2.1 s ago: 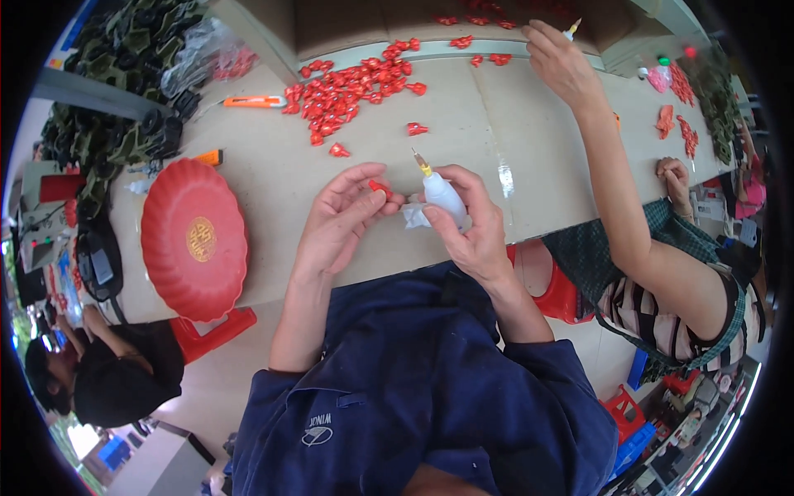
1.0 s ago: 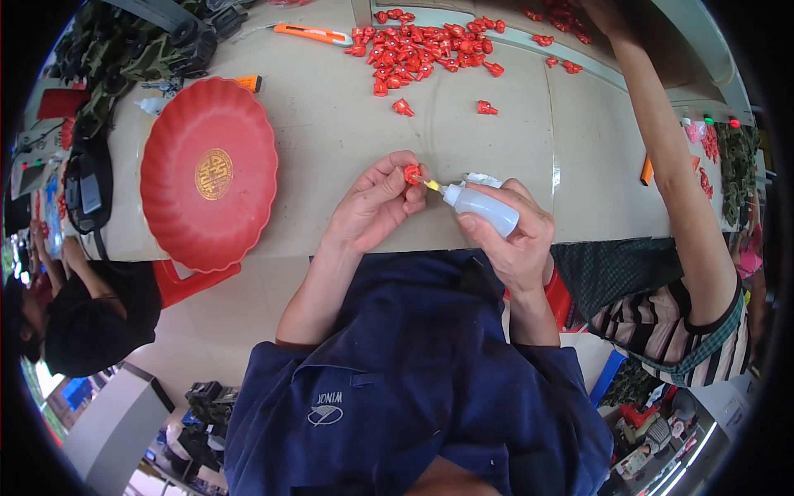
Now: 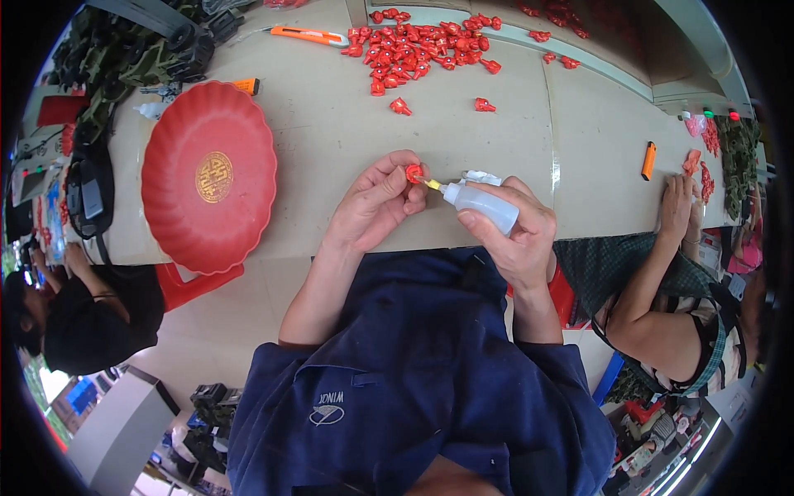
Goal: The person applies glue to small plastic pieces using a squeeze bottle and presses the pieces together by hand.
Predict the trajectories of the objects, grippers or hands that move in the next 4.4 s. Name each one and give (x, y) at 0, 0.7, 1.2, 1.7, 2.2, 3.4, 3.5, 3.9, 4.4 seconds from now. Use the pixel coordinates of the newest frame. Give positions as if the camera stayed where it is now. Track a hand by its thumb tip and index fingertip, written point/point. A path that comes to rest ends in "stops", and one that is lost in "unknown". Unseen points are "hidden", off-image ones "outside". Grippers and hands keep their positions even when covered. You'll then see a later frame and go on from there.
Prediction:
glue squeeze bottle with yellow nozzle: (481, 206) (487, 201) (487, 207) (485, 211) (487, 211) (464, 127) (452, 122) stops
left hand: (398, 168)/(417, 161) (395, 168)/(412, 161) (394, 167)/(407, 156) (394, 172)/(404, 158) (396, 173)/(402, 155) (401, 180)/(415, 166) stops
right hand: (462, 217)/(474, 187) (465, 211)/(479, 181) (466, 218)/(482, 186) (467, 218)/(477, 187) (467, 219)/(477, 187) (454, 140)/(464, 115) (442, 134)/(452, 109) (502, 89)/(505, 77) (485, 51)/(491, 49)

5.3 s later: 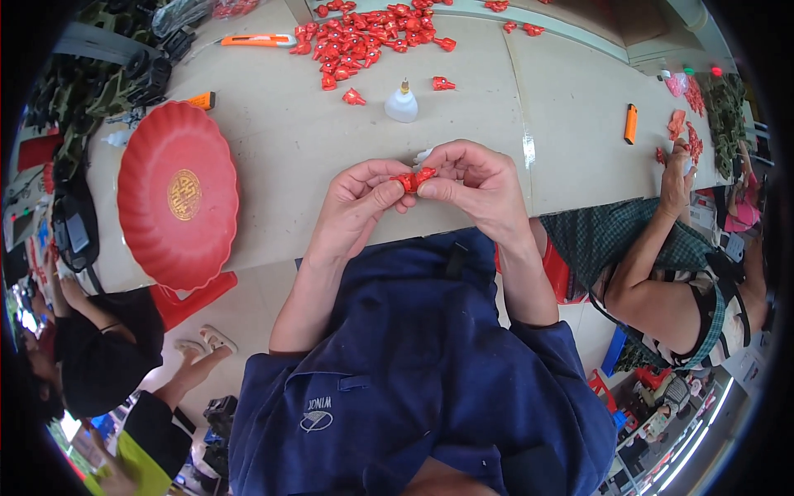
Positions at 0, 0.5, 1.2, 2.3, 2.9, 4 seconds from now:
small red plastic piece: (423, 176) (420, 180) (419, 192) stops
left hand: (395, 183)/(407, 168) (396, 185)/(405, 171) (399, 195)/(405, 183) stops
right hand: (423, 185)/(424, 166) (417, 190)/(420, 170) (418, 201)/(421, 182) (416, 206)/(422, 186) stops

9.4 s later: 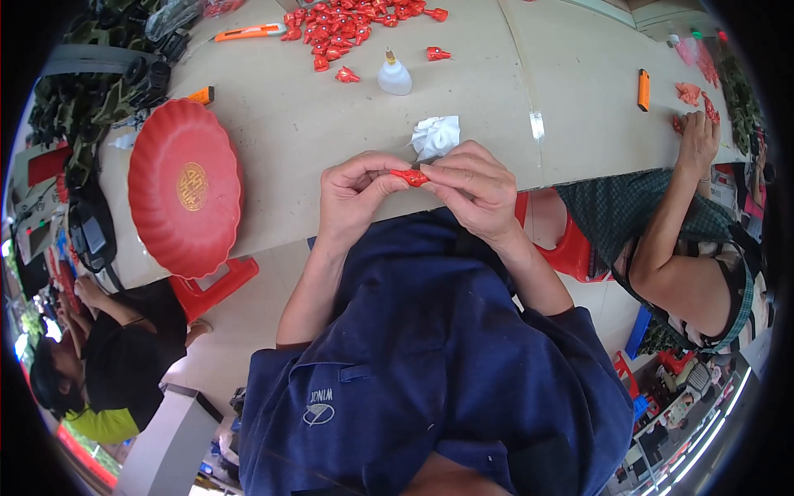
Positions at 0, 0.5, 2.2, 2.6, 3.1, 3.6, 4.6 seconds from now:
glue squeeze bottle with yellow nozzle: (395, 77) (395, 77) (395, 77) (395, 77) (395, 77) (395, 77) (424, 57)
small red plastic piece: (346, 76) (346, 76) (346, 76) (346, 76) (346, 76) (346, 76) (371, 93)
left hand: (402, 178)/(404, 165) (395, 173)/(394, 162) (395, 183)/(397, 169) (400, 183)/(402, 170) (400, 181)/(401, 159) (391, 174)/(399, 157) (368, 101)/(371, 84)
right hand: (429, 184)/(425, 169) (421, 178)/(418, 161) (424, 190)/(422, 173) (426, 193)/(424, 173) (428, 182)/(425, 166) outside (411, 80)/(419, 55)

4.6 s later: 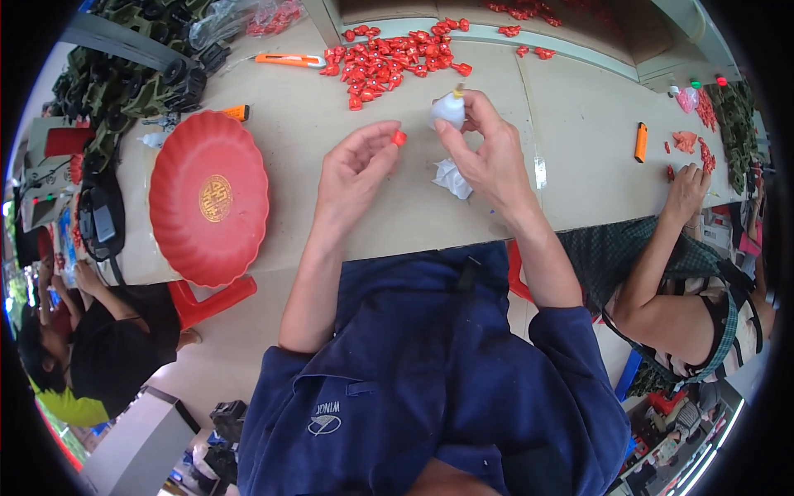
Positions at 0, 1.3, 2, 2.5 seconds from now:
glue squeeze bottle with yellow nozzle: (449, 110) (455, 218) stops
small red plastic piece: (398, 138) (389, 190) stops
left hand: (395, 144)/(398, 128) (382, 190)/(395, 179) stops
right hand: (436, 130)/(444, 107) (443, 230)/(456, 198) stops

